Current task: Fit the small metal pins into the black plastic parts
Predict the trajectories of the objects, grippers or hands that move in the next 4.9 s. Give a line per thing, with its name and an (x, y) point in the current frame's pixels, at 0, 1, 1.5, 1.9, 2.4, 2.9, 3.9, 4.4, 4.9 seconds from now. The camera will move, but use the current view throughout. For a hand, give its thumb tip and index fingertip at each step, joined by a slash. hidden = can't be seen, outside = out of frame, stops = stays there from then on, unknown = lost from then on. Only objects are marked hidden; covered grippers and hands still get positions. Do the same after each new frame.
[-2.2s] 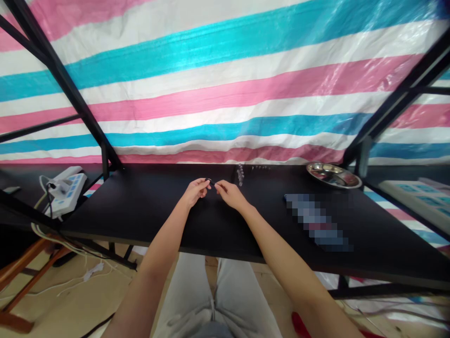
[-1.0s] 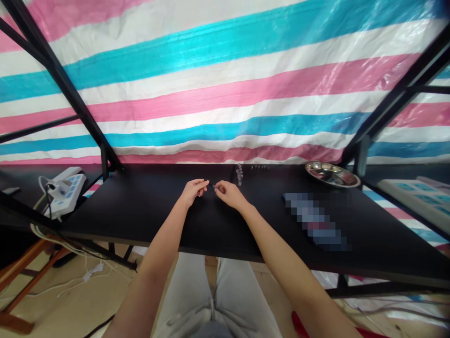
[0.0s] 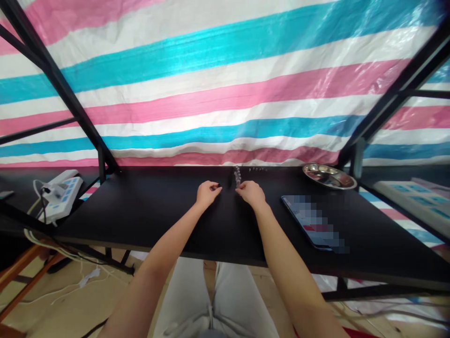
small metal pin: hidden hidden hidden (237, 190) (228, 187) (228, 187) hidden hidden hidden
left hand: (221, 188)/(219, 186) (225, 191)/(226, 187) (229, 190)/(233, 183) (227, 184)/(226, 183) (223, 180)/(221, 180) (224, 181)/(226, 177) (225, 184)/(225, 181) (224, 184)/(223, 184) (224, 183)/(222, 186)
right hand: (237, 190)/(238, 190) (238, 192)/(242, 190) (238, 193)/(241, 190) (236, 191)/(239, 190) (228, 190)/(228, 189) (227, 190)/(228, 191) (226, 188)/(228, 190) (225, 188)/(227, 189) (225, 188)/(225, 186)

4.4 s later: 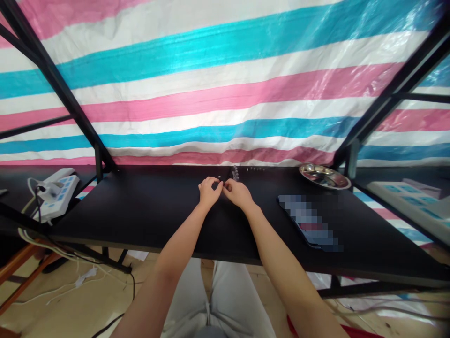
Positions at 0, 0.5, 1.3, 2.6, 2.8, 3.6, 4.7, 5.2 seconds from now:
black plastic sleeve: (216, 184) (214, 183) (190, 187) (202, 183) (201, 179) (171, 181) stops
small metal pin: hidden hidden (201, 190) (212, 184) (203, 182) hidden (172, 185) (172, 185)
black plastic sleeve: hidden hidden hidden hidden hidden hidden (230, 181) (212, 183)
left hand: (221, 183)/(221, 184) (221, 183)/(219, 185) (194, 183)/(192, 186) (212, 183)/(206, 174) (207, 179)/(206, 173) (174, 182)/(173, 184) (227, 188)/(232, 178) (214, 183)/(215, 182)
right hand: (223, 187)/(225, 189) (222, 187)/(222, 186) (208, 193)/(208, 193) (214, 186)/(212, 187) (214, 186)/(212, 185) (221, 183)/(216, 180) (235, 188)/(237, 187) (233, 187)/(234, 188)

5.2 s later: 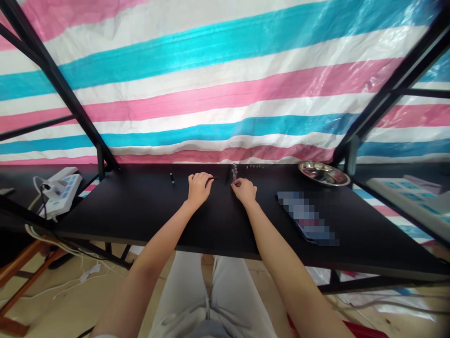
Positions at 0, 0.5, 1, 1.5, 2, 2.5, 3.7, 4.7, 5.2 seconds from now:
black plastic sleeve: (210, 180) (208, 182) (210, 185) (207, 187) (206, 187) (205, 185) (176, 178) stops
small metal pin: (234, 181) (218, 182) (217, 184) (215, 186) (214, 186) (210, 186) (176, 181) stops
left hand: (212, 180)/(213, 179) (210, 182)/(210, 181) (212, 186)/(215, 177) (211, 186)/(214, 181) (212, 186)/(211, 185) (212, 188)/(210, 188) (178, 182)/(176, 183) (188, 182)/(187, 191) (198, 185)/(197, 193)
right hand: (232, 184)/(233, 185) (221, 185)/(221, 187) (220, 187)/(220, 188) (219, 187)/(220, 188) (217, 188)/(217, 189) (212, 189)/(214, 190) (211, 192)/(210, 191) (238, 183)/(237, 181) (233, 180)/(235, 179)

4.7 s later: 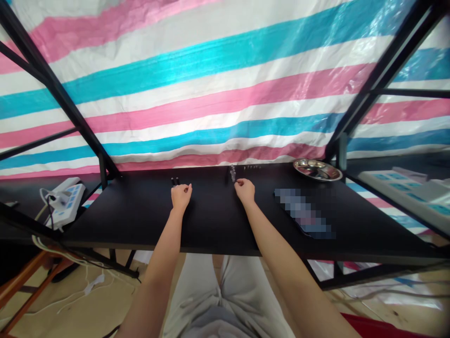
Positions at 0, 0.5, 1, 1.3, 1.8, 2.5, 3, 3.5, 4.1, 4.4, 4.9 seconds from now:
black plastic sleeve: hidden hidden hidden (228, 177) (213, 178) (219, 181) (216, 183) (212, 181) (184, 181) stops
small metal pin: hidden (232, 179) (234, 180) (234, 179) (228, 179) (226, 182) (222, 180) (216, 181) (184, 184) stops
left hand: (190, 185)/(189, 193) (199, 187)/(199, 195) (222, 186)/(223, 173) (226, 182)/(229, 175) (214, 177)/(214, 175) (219, 180)/(223, 173) (221, 182)/(221, 180) (219, 180)/(217, 182) (187, 183)/(185, 183) (186, 183)/(184, 184) (190, 182)/(188, 187)
right hand: (237, 184)/(236, 182) (233, 181)/(234, 180) (234, 182)/(234, 183) (234, 183)/(234, 184) (230, 183)/(231, 185) (228, 183)/(228, 185) (225, 182)/(225, 183) (220, 184)/(220, 184) (215, 189)/(215, 185) (217, 187)/(217, 187) (231, 183)/(231, 185)

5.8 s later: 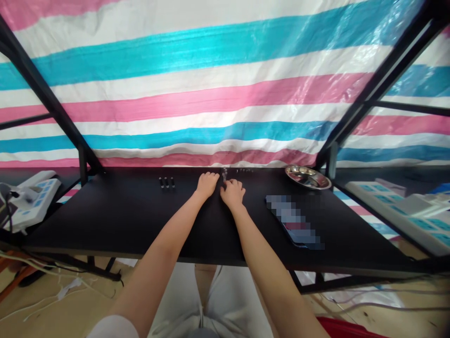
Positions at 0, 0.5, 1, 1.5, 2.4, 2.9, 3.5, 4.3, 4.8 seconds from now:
black plastic sleeve: (218, 176) (204, 185) (199, 185) (196, 182) (198, 180) (199, 181) (201, 185) stops
small metal pin: hidden (223, 176) (219, 177) (210, 178) (209, 179) (209, 179) (208, 183) (207, 184) (205, 186)
left hand: (215, 181)/(218, 180) (205, 186)/(206, 184) (198, 186)/(196, 186) (193, 182)/(190, 183) (194, 181)/(193, 181) (196, 182)/(195, 181) (203, 187)/(200, 186) stops
right hand: (223, 187)/(223, 183) (219, 186)/(221, 179) (220, 188)/(216, 183) (216, 180)/(212, 178) (216, 178)/(214, 177) (215, 178)/(215, 178) (213, 180)/(213, 181) (210, 182)/(209, 184) (207, 183)/(207, 185)

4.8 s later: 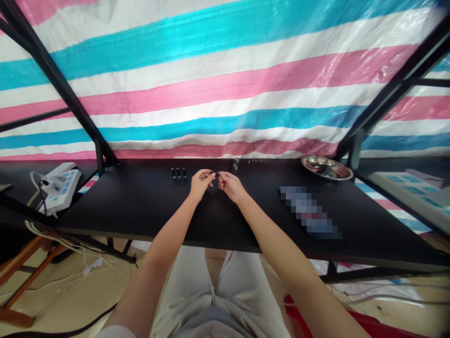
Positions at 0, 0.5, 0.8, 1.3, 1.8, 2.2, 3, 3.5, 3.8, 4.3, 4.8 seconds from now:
black plastic sleeve: (213, 174) (209, 176) (199, 174) (190, 172) stops
small metal pin: (217, 175) (212, 180) (198, 175) (190, 175) stops
black plastic sleeve: hidden hidden hidden hidden hidden hidden hidden (228, 166) (220, 174) (214, 181) (213, 172)
small metal pin: hidden hidden hidden hidden hidden hidden hidden (236, 167) (236, 167) (234, 168) (227, 172)
left hand: (216, 174)/(212, 173) (218, 177)/(215, 178) (203, 174)/(202, 175) (192, 175)/(190, 176) (193, 175)/(190, 177) (193, 177)/(190, 180) (228, 174)/(233, 161) (228, 169)/(229, 168) (222, 175)/(222, 174) (218, 181)/(217, 181) (210, 173)/(208, 174)
right hand: (220, 172)/(220, 174) (216, 173)/(219, 180) (217, 174)/(217, 175) (215, 176)/(215, 176) (217, 175)/(217, 176) (228, 174)/(227, 175) (232, 176)/(235, 171) (232, 175)/(234, 169) (229, 174)/(234, 168) (227, 174)/(233, 168) (227, 172)/(225, 170)

